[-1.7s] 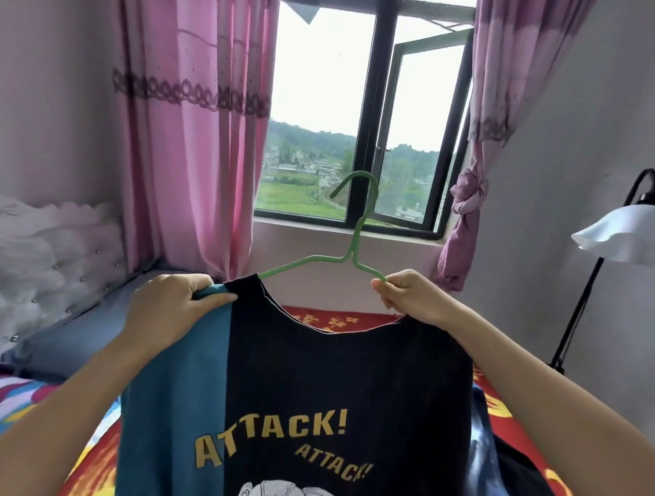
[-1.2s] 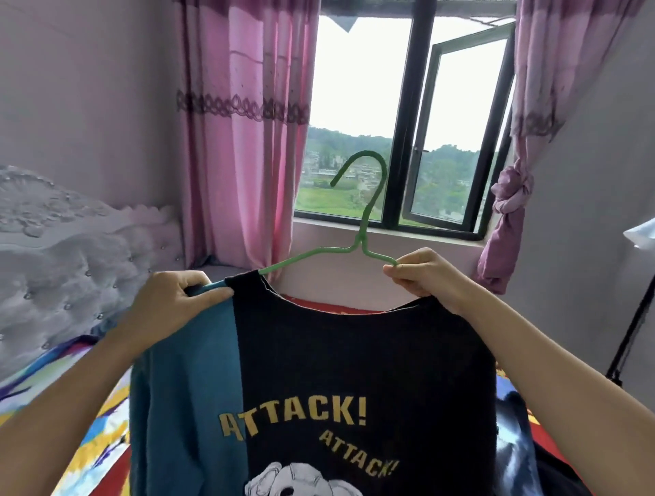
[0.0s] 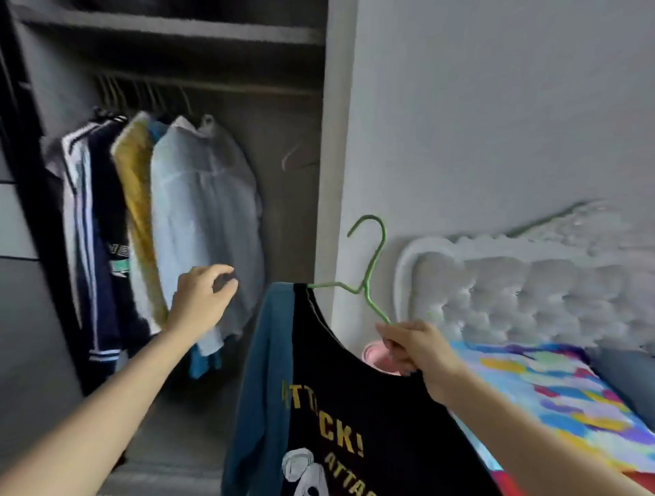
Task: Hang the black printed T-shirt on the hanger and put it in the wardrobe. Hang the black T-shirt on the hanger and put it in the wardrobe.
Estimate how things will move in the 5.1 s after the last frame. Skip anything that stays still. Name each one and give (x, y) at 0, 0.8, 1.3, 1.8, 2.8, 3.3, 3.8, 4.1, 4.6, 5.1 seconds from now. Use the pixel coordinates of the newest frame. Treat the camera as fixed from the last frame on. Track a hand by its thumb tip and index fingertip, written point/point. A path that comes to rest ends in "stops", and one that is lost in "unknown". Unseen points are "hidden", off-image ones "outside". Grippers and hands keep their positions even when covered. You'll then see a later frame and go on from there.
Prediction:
black and teal printed T-shirt: (333, 430) (221, 259) (227, 195) (189, 167) (167, 175) (159, 184) stops
green hanger: (365, 284) (246, 164) (236, 121) (212, 99) (192, 115) stops
pink hanger: (305, 148) (305, 148) (305, 148) (305, 148) (305, 148) (305, 148) (305, 148) (308, 133) (283, 120) (257, 141)
left hand: (231, 277)/(230, 267) (138, 210)/(137, 203) (128, 163)/(119, 151) (79, 123)/(66, 104) (69, 136)/(62, 119) (124, 140)/(120, 122) (180, 157)/(180, 157) (181, 157)/(184, 157) (169, 178)/(165, 170) (210, 208)/(203, 167)
right hand: (374, 326)/(398, 347) (238, 175)/(237, 179) (230, 131)/(226, 138) (213, 109)/(210, 114) (189, 125)/(191, 130) (211, 124)/(220, 123) (288, 155)/(298, 123) (310, 165)/(307, 165) (291, 160)/(290, 154) (294, 180)/(279, 172)

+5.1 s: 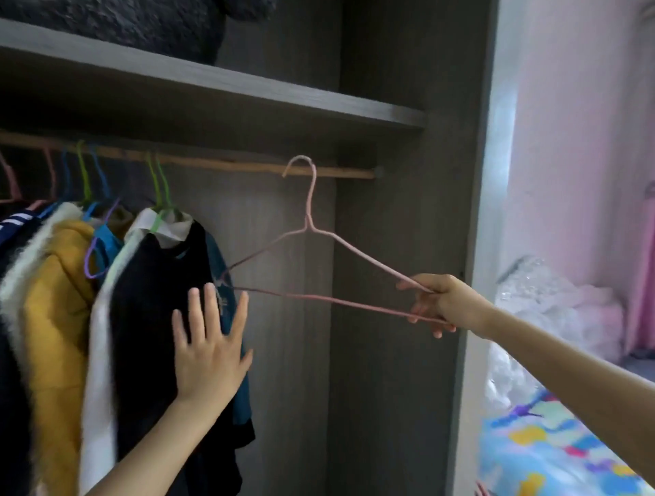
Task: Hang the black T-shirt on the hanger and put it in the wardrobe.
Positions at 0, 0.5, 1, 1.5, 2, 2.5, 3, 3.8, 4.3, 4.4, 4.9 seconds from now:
pink hanger: (309, 240) (634, 397) outside outside hidden hidden hidden hidden hidden hidden hidden
left hand: (242, 363)/(235, 294) (504, 447)/(487, 393) outside outside outside unknown
right hand: (423, 300)/(397, 290) outside unknown

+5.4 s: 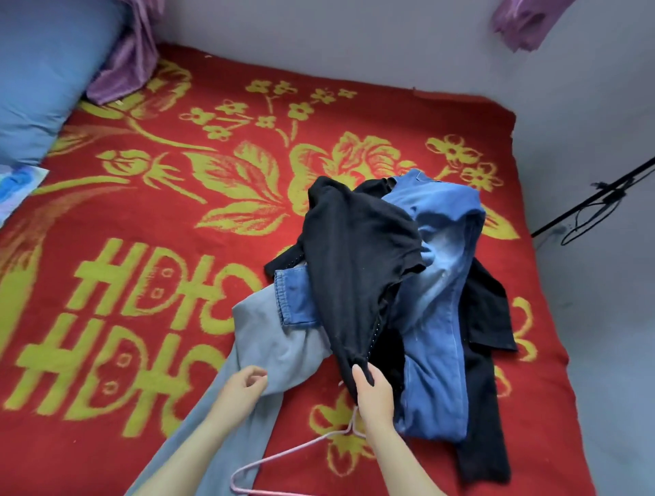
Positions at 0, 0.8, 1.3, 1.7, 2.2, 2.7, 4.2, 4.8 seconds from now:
plain black long-sleeved T-shirt: (356, 271) (280, 377) (179, 435) (27, 389) (60, 420) (56, 429) (210, 404) (219, 399)
left hand: (264, 382)/(268, 381) (231, 459)/(231, 432) outside outside (78, 439)/(91, 404) (64, 448)/(76, 432) (151, 435)/(164, 441) (153, 431)/(167, 437)
right hand: (354, 368)/(354, 362) (342, 461)/(355, 419) (285, 426)/(265, 394) (70, 322)/(51, 359) (90, 429)/(24, 458) (71, 448)/(11, 478) (335, 433)/(359, 432) (341, 436)/(360, 432)

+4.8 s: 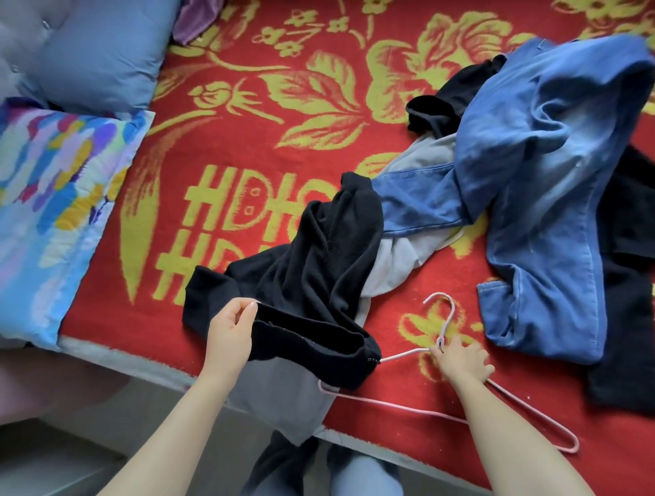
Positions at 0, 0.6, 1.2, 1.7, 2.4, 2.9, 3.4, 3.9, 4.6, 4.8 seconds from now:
pink hanger: (440, 351) (441, 371) (497, 297) (326, 78) hidden hidden hidden hidden hidden hidden
plain black long-sleeved T-shirt: (307, 286) (301, 300) (269, 301) (173, 311) outside outside outside outside outside hidden
left hand: (252, 302)/(264, 308) (238, 322)/(250, 329) (199, 290)/(208, 301) (99, 194)/(101, 223) outside unknown
right hand: (433, 345)/(455, 345) (422, 365)/(454, 365) (486, 282)/(492, 293) (337, 75)/(342, 90) unknown

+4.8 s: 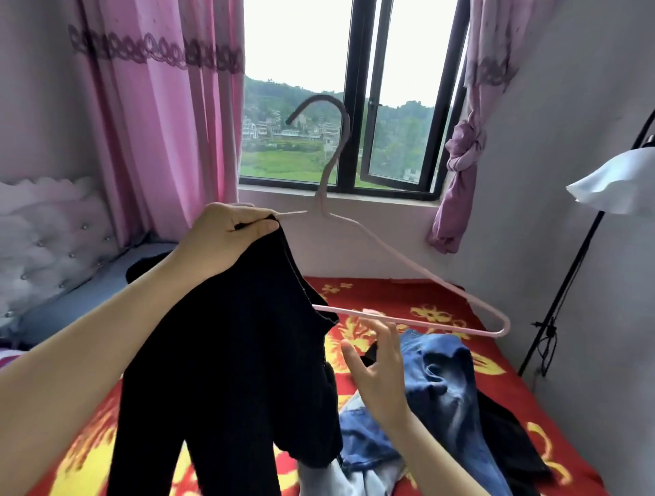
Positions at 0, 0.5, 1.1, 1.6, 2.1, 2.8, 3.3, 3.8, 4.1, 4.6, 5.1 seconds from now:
pink hanger: (319, 215) (227, 192) (213, 225) (163, 244) (200, 287) (249, 261) (226, 227) outside hidden hidden hidden
plain black long-sleeved T-shirt: (235, 353) (246, 347) (275, 381) (225, 372) (234, 416) (266, 377) (205, 396) outside hidden hidden hidden
left hand: (274, 222)/(282, 209) (188, 207)/(201, 197) (189, 242)/(180, 269) (178, 226)/(158, 258) (195, 274)/(184, 297) (188, 273)/(177, 296) (30, 322)/(38, 308) unknown
right hand: (342, 337)/(354, 320) (338, 339)/(350, 331) (456, 286)/(476, 229) (349, 294)/(346, 286) (320, 279)/(319, 274) (290, 281)/(309, 294) (261, 248)/(271, 267) (38, 357)/(86, 350) outside unknown

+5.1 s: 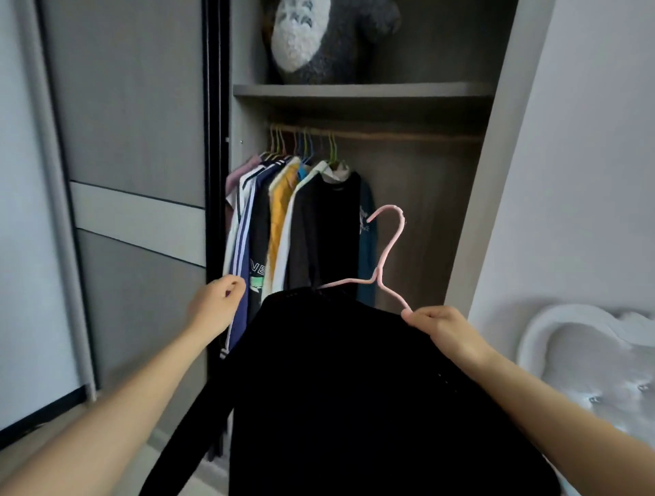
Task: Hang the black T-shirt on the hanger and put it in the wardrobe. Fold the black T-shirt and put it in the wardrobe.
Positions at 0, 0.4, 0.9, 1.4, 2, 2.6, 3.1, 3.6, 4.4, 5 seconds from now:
pink hanger: (378, 278) (378, 212) (374, 175) (350, 151) (341, 162) (343, 164) (343, 164) hidden hidden hidden
plain black long-sleeved T-shirt: (353, 409) (381, 288) (374, 227) (328, 203) (314, 211) (312, 221) (312, 221) hidden hidden hidden
left hand: (239, 283)/(244, 287) (266, 257)/(263, 247) (268, 210)/(262, 196) (242, 181)/(234, 161) (259, 190)/(255, 180) (305, 215)/(307, 212) (331, 257)/(332, 262) (445, 410)/(447, 418) unknown
right hand: (398, 310)/(408, 337) (370, 235)/(372, 239) (361, 192)/(360, 192) (343, 164)/(345, 165) (329, 172)/(328, 177) (326, 216)/(330, 203) (378, 283)/(378, 282) outside unknown

